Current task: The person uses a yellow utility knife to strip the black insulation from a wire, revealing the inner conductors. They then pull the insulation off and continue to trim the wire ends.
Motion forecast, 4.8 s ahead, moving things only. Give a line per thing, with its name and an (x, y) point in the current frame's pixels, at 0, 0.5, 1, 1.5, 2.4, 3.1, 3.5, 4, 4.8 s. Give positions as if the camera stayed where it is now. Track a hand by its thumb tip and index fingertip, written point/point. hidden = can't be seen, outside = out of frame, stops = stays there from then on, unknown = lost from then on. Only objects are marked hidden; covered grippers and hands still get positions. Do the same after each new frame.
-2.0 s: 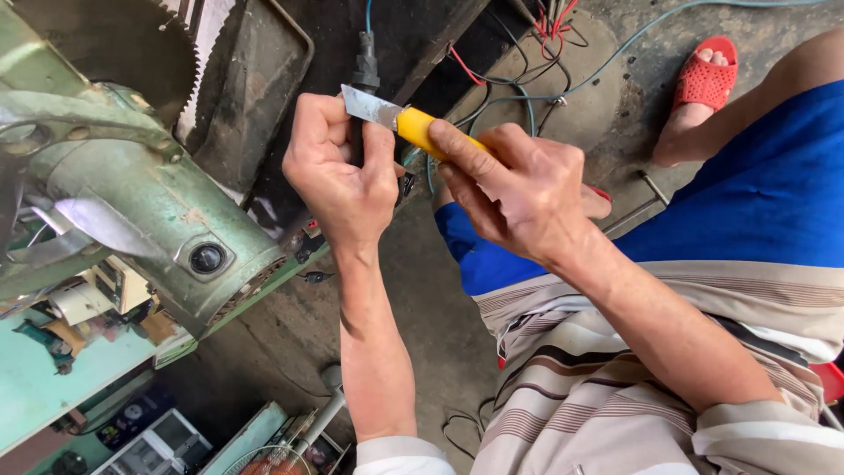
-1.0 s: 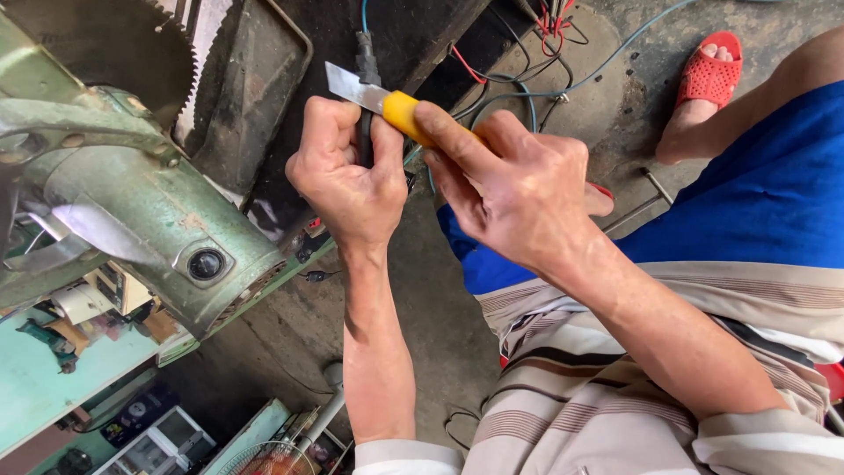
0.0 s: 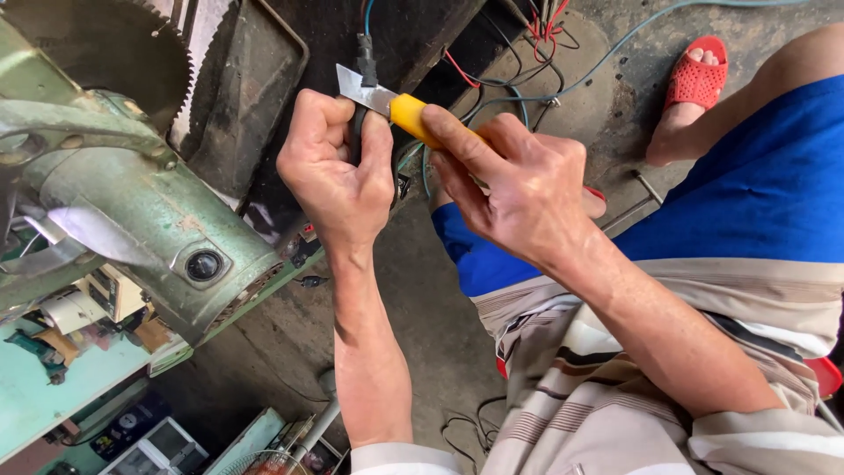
yellow utility knife: (409, 113) (408, 108) (403, 124) (416, 126) (414, 136) (416, 117) (400, 104) (412, 106) (401, 94)
left hand: (369, 111)/(358, 135) (370, 108)/(359, 135) (359, 105)/(359, 125) (366, 110)/(360, 113) (364, 116)/(359, 110) (364, 115)/(360, 102) (361, 109)/(357, 100) (357, 107)/(353, 81) (360, 102)/(350, 79)
right hand: (438, 145)/(428, 105) (439, 140)/(429, 101) (443, 155)/(432, 119) (452, 149)/(432, 117) (453, 158)/(435, 128) (450, 150)/(439, 117) (438, 137)/(424, 102) (446, 135)/(433, 95) (440, 128)/(426, 84)

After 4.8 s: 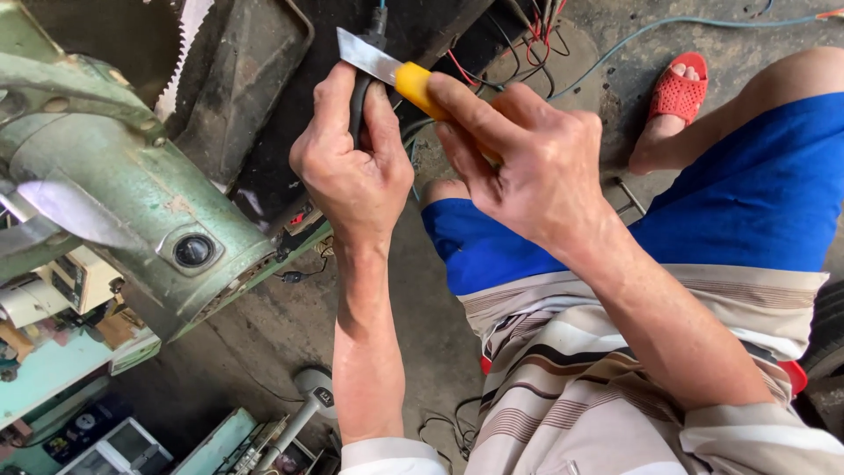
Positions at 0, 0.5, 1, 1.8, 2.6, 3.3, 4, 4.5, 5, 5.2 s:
yellow utility knife: (413, 84) (423, 115) (428, 114) (408, 94) (403, 77) (428, 92) (417, 98) (421, 93) (415, 79) (415, 57)
black power cord with exposed wires: (373, 37) (378, 55) (381, 49) (378, 49) (379, 35) (376, 34) (377, 38) (379, 37) (380, 34) (384, 23)
left hand: (371, 89)/(361, 64) (369, 99)/(365, 78) (366, 94)/(368, 79) (367, 88)/(367, 88) (372, 84)/(372, 81) (364, 74)/(369, 93) (369, 84)/(370, 68) (368, 77)/(376, 67) (373, 78)/(374, 71) (372, 75)/(367, 74)
right hand: (449, 122)/(440, 75) (457, 155)/(445, 118) (462, 150)/(446, 112) (440, 130)/(428, 96) (443, 121)/(426, 76) (464, 134)/(458, 85) (451, 136)/(436, 97) (453, 132)/(439, 89) (449, 119)/(436, 72) (453, 91)/(439, 41)

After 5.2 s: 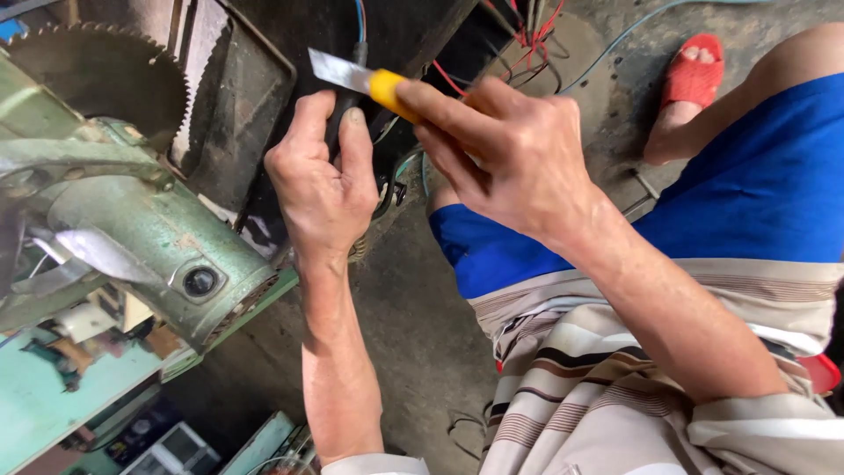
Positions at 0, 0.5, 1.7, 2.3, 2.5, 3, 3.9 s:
yellow utility knife: (386, 90) (574, 130) (556, 221) (811, 147) (704, 230) (721, 183) (788, 239)
black power cord with exposed wires: (356, 61) (464, 170) (574, 263) (620, 232) (627, 222) (648, 175) (679, 217)
left hand: (349, 110)/(347, 108) (462, 188)/(455, 178) (580, 271)/(576, 271) (624, 269)/(604, 241) (638, 249)/(617, 217) (412, 41)/outside (677, 236)/(684, 211)
right hand: (426, 116)/(406, 73) (495, 224)/(523, 155) (577, 225)/(577, 210) (738, 182)/(741, 183) (651, 272)/(664, 239) (661, 222)/(664, 201) (751, 256)/(753, 226)

